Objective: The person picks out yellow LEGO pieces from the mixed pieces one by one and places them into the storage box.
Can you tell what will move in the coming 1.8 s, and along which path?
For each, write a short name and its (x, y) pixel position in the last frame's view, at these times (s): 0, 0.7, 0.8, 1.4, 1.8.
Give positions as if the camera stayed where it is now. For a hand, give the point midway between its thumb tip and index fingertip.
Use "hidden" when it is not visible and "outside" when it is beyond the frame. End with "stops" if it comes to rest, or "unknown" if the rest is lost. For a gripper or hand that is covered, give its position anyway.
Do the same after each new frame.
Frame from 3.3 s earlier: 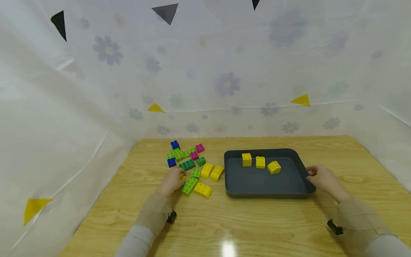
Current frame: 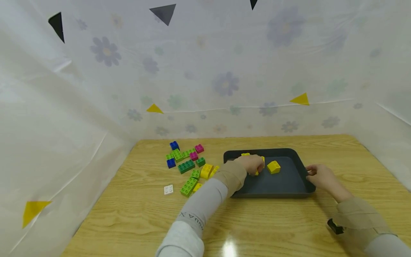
left hand: (259, 173) (257, 174) (257, 175) (264, 166) (253, 141)

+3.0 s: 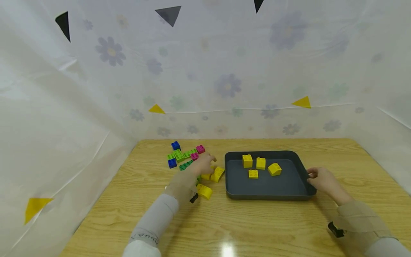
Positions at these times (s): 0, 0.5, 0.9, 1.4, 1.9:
long curved yellow LEGO brick: (207, 174) (208, 172) (208, 172) (209, 170) (215, 155)
left hand: (217, 166) (216, 171) (216, 171) (217, 168) (222, 155)

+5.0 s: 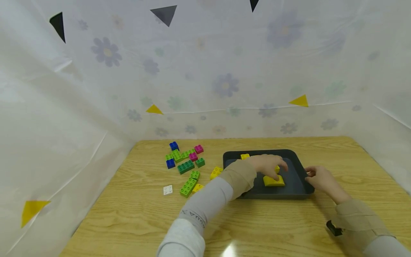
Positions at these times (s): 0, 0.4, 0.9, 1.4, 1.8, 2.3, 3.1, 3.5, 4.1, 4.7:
long curved yellow LEGO brick: (216, 173) (216, 173) (216, 173) (216, 173) (216, 173) (217, 172) (216, 171) (216, 159) (234, 161) (247, 182)
left hand: (286, 176) (273, 145) (246, 135) (225, 149) (224, 167) (223, 174) (221, 169) (223, 158) (240, 161) (251, 182)

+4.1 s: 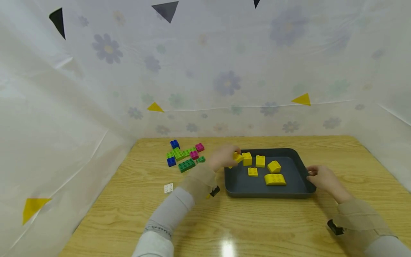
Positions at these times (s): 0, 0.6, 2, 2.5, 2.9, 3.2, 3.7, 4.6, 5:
long curved yellow LEGO brick: (236, 160) (249, 180) (252, 185) stops
left hand: (241, 159) (253, 181) (259, 182) (250, 147) (235, 147) (226, 157) (217, 184) (210, 191) (213, 189)

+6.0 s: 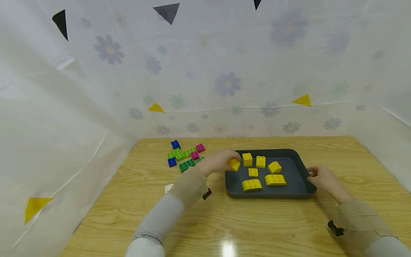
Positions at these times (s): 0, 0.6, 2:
long curved yellow LEGO brick: (232, 163) (244, 165) (241, 172)
left hand: (238, 167) (250, 168) (247, 174)

